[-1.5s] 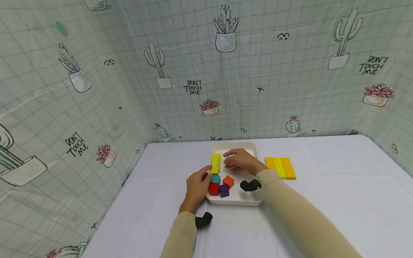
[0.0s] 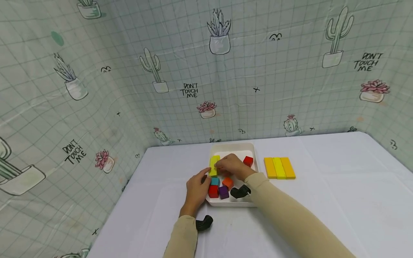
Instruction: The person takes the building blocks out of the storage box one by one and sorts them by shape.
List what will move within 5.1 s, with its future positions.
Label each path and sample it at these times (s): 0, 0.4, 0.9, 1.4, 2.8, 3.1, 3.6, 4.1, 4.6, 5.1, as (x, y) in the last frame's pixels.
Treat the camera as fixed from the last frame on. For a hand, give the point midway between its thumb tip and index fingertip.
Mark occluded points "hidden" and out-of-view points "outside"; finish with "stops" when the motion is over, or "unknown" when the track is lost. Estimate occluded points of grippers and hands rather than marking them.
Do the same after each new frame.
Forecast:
pale yellow rectangular block: (214, 164) (214, 164) (214, 163) (217, 162) (248, 160) (260, 156) (275, 155) (289, 156) (296, 160) (298, 165)
right hand: (217, 165) (217, 167) (217, 165) (222, 157) (251, 152) (262, 147) (278, 147) (292, 149) (298, 153) (300, 159)

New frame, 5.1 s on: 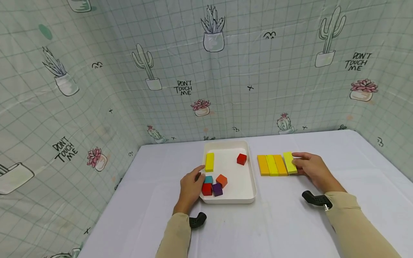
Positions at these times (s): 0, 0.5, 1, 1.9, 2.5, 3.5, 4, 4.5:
right hand: (292, 156) (291, 159) (291, 160) (274, 151) (238, 151) (218, 154) (216, 155) (214, 155)

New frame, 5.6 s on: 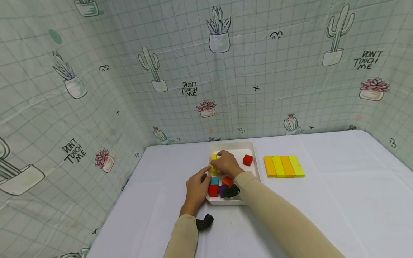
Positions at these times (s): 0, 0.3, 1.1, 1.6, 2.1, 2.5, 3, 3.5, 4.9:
bright yellow rectangular block: (214, 163) (215, 165) (219, 164) (225, 156) (241, 158) (251, 154) (270, 154) (288, 155) (307, 165)
right hand: (217, 158) (216, 157) (221, 158) (227, 152) (242, 154) (253, 150) (272, 149) (288, 151) (307, 159)

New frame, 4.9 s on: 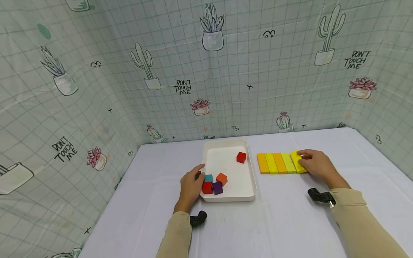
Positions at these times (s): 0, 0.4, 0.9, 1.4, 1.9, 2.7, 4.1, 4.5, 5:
right hand: (299, 156) (298, 156) (290, 149) (262, 153) (246, 150) (241, 153) (238, 148) (240, 145) (250, 147)

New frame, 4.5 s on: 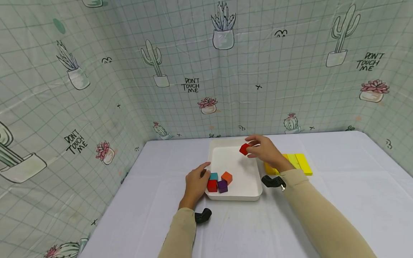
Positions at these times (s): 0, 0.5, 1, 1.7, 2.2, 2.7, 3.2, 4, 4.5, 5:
red cube: (245, 149) (254, 152) (265, 157) (272, 170) (276, 179) (272, 181) stops
right hand: (247, 145) (257, 147) (268, 152) (274, 166) (276, 173) (273, 177) (274, 178) (278, 172) (271, 166) (263, 162)

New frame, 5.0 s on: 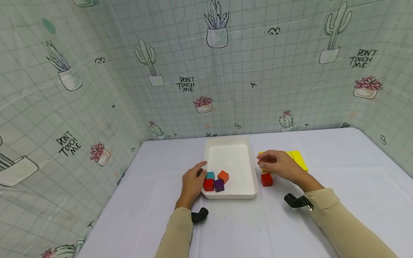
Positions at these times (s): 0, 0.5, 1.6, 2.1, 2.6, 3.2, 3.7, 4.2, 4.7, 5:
orange cube: (223, 176) (223, 176) (223, 176) (223, 176) (223, 176) (223, 177) (225, 171) (236, 166) (252, 166) (263, 166)
right hand: (259, 160) (258, 163) (230, 163) (225, 168) (224, 174) (224, 175) (227, 169) (238, 164) (254, 164) (265, 164)

